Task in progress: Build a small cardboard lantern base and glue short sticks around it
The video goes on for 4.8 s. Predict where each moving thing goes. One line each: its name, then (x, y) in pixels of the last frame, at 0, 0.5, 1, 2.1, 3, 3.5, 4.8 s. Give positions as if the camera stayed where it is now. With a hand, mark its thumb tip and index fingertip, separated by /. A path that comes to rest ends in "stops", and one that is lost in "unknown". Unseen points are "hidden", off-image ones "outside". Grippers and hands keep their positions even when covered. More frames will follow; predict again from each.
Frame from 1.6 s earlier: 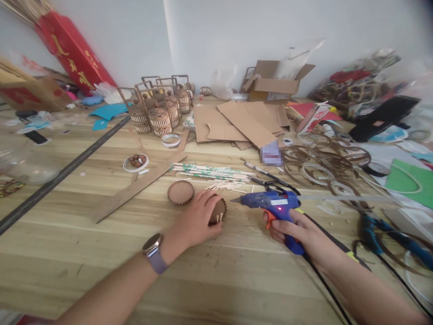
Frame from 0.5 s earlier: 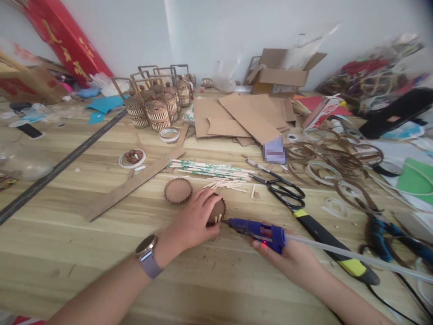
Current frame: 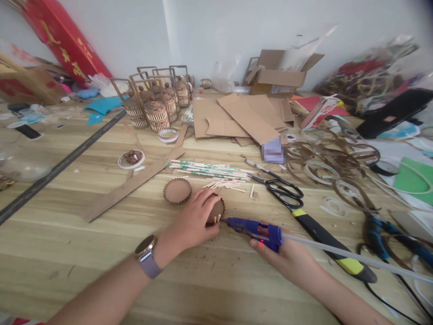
blue hot glue gun: (260, 232) (259, 232) (259, 233) (278, 220) (275, 244) stops
short wooden stick: (252, 190) (252, 190) (252, 190) (252, 190) (252, 190) hidden (222, 217)
right hand: (251, 236)/(244, 232) (250, 237)/(243, 232) (250, 237)/(243, 230) (267, 223)/(263, 236) (258, 193)/(255, 197) (249, 192)/(249, 194) (225, 217)/(223, 221)

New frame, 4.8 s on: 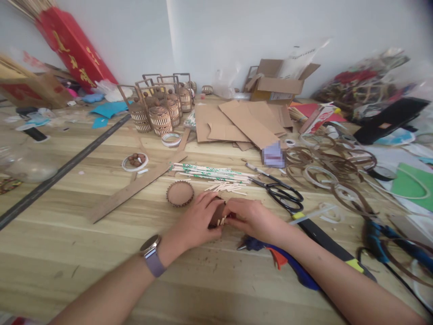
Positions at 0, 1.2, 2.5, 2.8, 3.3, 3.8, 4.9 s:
blue hot glue gun: (274, 250) (274, 250) (274, 218) (273, 224) (265, 231) (262, 231) (261, 231)
right hand: (226, 219)/(225, 223) (269, 237)/(283, 247) (257, 227)/(260, 230) (256, 231)/(258, 238) (254, 237)/(256, 233) (253, 236)/(253, 234) (252, 235)/(253, 235)

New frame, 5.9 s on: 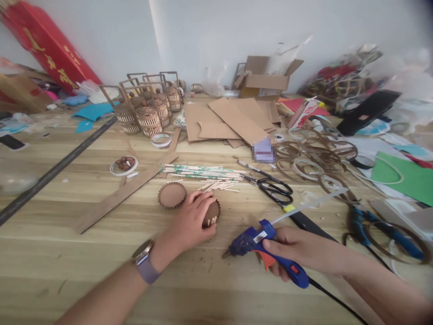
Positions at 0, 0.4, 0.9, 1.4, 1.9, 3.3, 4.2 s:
blue hot glue gun: (261, 242) (259, 243) (259, 243) (259, 243) (259, 243) (259, 243) (264, 212)
short wooden stick: hidden hidden (228, 187) (225, 214) (218, 219) stops
right hand: (258, 243)/(270, 267) (246, 196)/(247, 199) (234, 191)/(226, 189) (229, 214)/(224, 216) (221, 218)/(216, 222) (271, 265)/(266, 254) (250, 221)/(247, 220)

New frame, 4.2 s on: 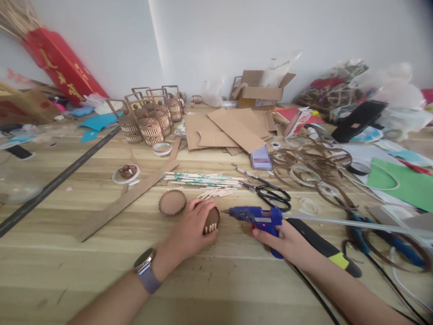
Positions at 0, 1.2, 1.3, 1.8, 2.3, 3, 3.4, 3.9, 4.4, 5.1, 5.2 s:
blue hot glue gun: (261, 218) (253, 233) (253, 233) (252, 233) (253, 233) (253, 234) (263, 219) (255, 253) stops
short wooden stick: hidden hidden hidden hidden hidden hidden hidden hidden (222, 195) (222, 218) (219, 223)
right hand: (248, 228)/(245, 227) (247, 239)/(249, 242) (246, 239)/(249, 241) (245, 239)/(247, 241) (245, 240)/(246, 240) (245, 239)/(246, 241) (249, 224)/(250, 234) (256, 238)/(275, 250) (228, 197)/(225, 200) (226, 218)/(223, 219) (224, 223)/(221, 224)

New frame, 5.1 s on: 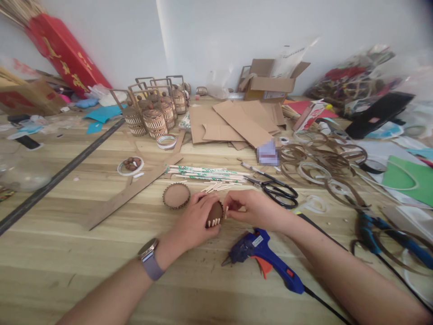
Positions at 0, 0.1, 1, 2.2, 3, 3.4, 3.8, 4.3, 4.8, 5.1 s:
blue hot glue gun: (259, 247) (259, 247) (259, 247) (259, 247) (271, 214) (266, 215) (262, 224) (256, 229) stops
short wooden stick: (226, 212) (224, 217) (221, 218) (217, 218) stops
right hand: (230, 212)/(228, 213) (229, 217)/(226, 218) (224, 219)/(222, 222) (201, 291)/(205, 284) (280, 234)/(279, 227) (255, 225)/(255, 231) (252, 232)/(247, 232) (249, 236)/(240, 229) stops

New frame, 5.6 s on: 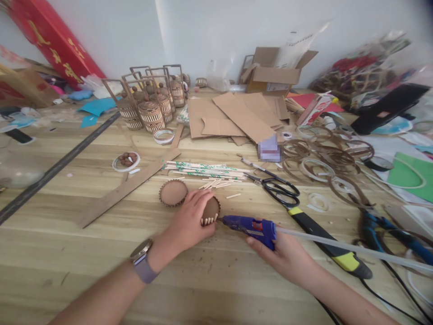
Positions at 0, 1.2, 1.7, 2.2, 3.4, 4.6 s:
blue hot glue gun: (254, 227) (263, 247) (263, 252) stops
short wooden stick: (233, 196) (233, 196) (230, 196) (221, 217) (215, 214) (212, 217)
left hand: (210, 220)/(217, 194) (208, 221)/(208, 186) (208, 218)/(208, 184) (209, 219)/(209, 186) (208, 218)/(211, 186) (210, 220)/(212, 190)
right hand: (247, 235)/(239, 225) (260, 244)/(275, 269) (237, 197)/(230, 199) (225, 213)/(221, 213) (218, 216)/(218, 219) (213, 217)/(215, 221)

